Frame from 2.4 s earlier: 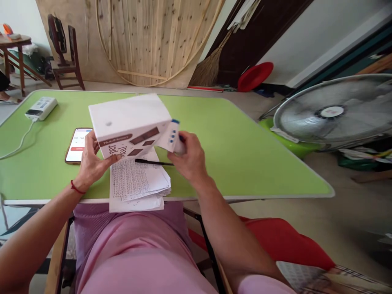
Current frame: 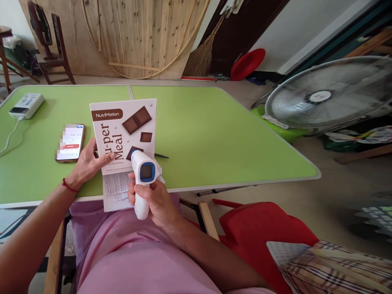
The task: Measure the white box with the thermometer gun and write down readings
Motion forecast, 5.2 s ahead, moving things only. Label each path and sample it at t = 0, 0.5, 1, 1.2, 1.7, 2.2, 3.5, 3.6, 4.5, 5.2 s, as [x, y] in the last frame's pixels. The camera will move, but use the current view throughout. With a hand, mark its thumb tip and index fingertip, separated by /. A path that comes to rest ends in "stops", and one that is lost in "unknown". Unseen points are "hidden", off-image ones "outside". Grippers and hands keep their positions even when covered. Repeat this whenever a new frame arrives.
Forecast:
white NutriMotion box: [124, 135] [125, 136] [116, 131] [113, 120] [110, 122] [115, 121] stops
white and blue thermometer gun: [144, 177] [180, 147] [156, 142] stops
black pen: [161, 156] [161, 156] [161, 156] [161, 156] [154, 157] [236, 166] [165, 163] [165, 162] [168, 160] [171, 156]
left hand: [117, 153]/[111, 144] [115, 153]/[110, 143] [110, 148]/[102, 137] [109, 145]/[93, 126] [104, 143]/[99, 135] [105, 145]/[85, 135] [137, 184]/[141, 178] [136, 184]/[141, 178] [135, 184]/[142, 176] [136, 181]/[141, 173]
right hand: [132, 186]/[134, 189] [161, 164]/[160, 157] [157, 147]/[155, 139] [156, 151]/[154, 148] [165, 163]/[166, 167] [181, 150]/[183, 150] [145, 163]/[148, 166] [145, 163]/[148, 166] [146, 162]/[149, 164] [147, 158]/[151, 160]

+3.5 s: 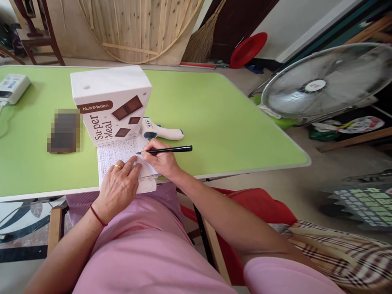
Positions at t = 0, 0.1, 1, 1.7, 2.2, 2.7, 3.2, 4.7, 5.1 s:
black pen: [167, 150] [167, 150] [168, 148] [170, 144] [169, 147] [169, 148] [170, 148] [150, 141] [151, 140]
left hand: [135, 174]/[139, 168] [134, 174]/[140, 168] [133, 174]/[140, 166] [134, 171]/[139, 162] [134, 174]/[139, 167] [135, 174]/[140, 166] [135, 174]/[139, 167] [142, 178]/[152, 165] [135, 176]/[141, 166]
right hand: [143, 152]/[146, 156] [144, 152]/[146, 156] [144, 152]/[148, 153] [146, 147]/[149, 149] [146, 150]/[149, 153] [146, 151]/[150, 154] [147, 150]/[151, 154] [177, 135]/[174, 142] [163, 126]/[161, 123]

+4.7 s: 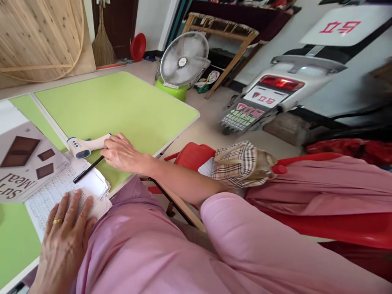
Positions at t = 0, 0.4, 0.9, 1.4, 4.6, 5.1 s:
white NutriMotion box: [24, 155] [24, 155] [24, 155] [24, 155] hidden [13, 148]
white and blue thermometer gun: [86, 146] [86, 146] [87, 147] [83, 142] [39, 141] [37, 173]
left hand: [90, 219]/[91, 200] [82, 222]/[85, 205] [82, 206]/[83, 188] [82, 200]/[84, 187] unknown
right hand: [105, 154]/[108, 160] [83, 157]/[82, 154] [90, 154]/[85, 144] [91, 147]/[85, 141] [55, 166]/[51, 158] [49, 185]/[58, 185]

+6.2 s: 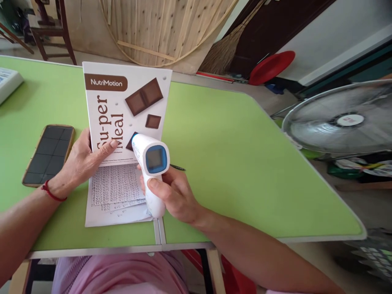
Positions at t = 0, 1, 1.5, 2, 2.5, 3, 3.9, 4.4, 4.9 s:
white NutriMotion box: [125, 113] [107, 103] [122, 101] stops
white and blue thermometer gun: [152, 167] [163, 137] [168, 141] stops
black pen: [176, 167] [176, 167] [163, 161] [197, 160] [176, 159] [172, 163] [174, 165] [176, 164] [179, 164]
left hand: [119, 141]/[112, 135] [107, 136]/[99, 131] [122, 172]/[120, 172] [125, 199]/[142, 187] [129, 202]/[144, 188] stops
right hand: [143, 181]/[147, 184] [166, 146]/[162, 133] [174, 163]/[175, 168] [159, 161]/[156, 162] [150, 166]/[156, 171] [145, 169]/[152, 175] [147, 169]/[154, 175] [148, 170]/[155, 175] [151, 168]/[157, 174]

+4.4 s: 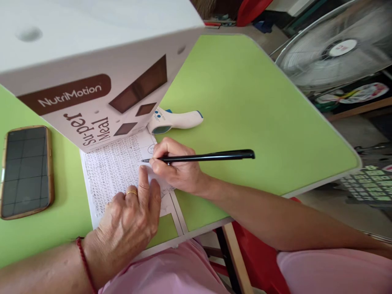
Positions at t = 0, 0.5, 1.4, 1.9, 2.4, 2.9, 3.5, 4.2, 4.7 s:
white NutriMotion box: [97, 78] [97, 78] [97, 78] [97, 78] [97, 78] [96, 87] [95, 73] [121, 103] [121, 103]
white and blue thermometer gun: [171, 121] [171, 121] [171, 121] [171, 121] [171, 121] [171, 121] [266, 137] [159, 170] [158, 170]
black pen: [200, 157] [205, 155] [203, 155] [201, 156] [163, 156] [151, 154] stops
left hand: [140, 203]/[152, 180] [141, 203]/[153, 181] [140, 203]/[152, 182] [139, 204]/[152, 182] [142, 200]/[141, 216] [108, 132]/[70, 96] [98, 127]/[86, 111] [119, 140]/[99, 126] [118, 141]/[99, 127]
right hand: [151, 160]/[162, 165] [154, 158]/[165, 164] [153, 158]/[164, 164] [153, 158]/[164, 164] [175, 141]/[166, 145] [171, 128]/[167, 110] [224, 174]/[187, 140] [150, 200]/[162, 192] [148, 200]/[161, 195]

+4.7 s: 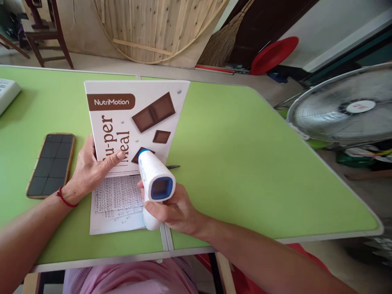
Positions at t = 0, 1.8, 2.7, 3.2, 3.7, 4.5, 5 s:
white NutriMotion box: [135, 126] [123, 110] stops
white and blue thermometer gun: [154, 181] [170, 152] stops
black pen: [173, 167] [173, 167] [202, 175] [188, 182] stops
left hand: [127, 153]/[115, 140] [98, 151]/[77, 129] [149, 215]/[149, 198] [152, 216]/[153, 199] stops
right hand: [142, 204]/[153, 203] [164, 168]/[160, 167] [157, 174]/[158, 171] [151, 175]/[154, 182] stops

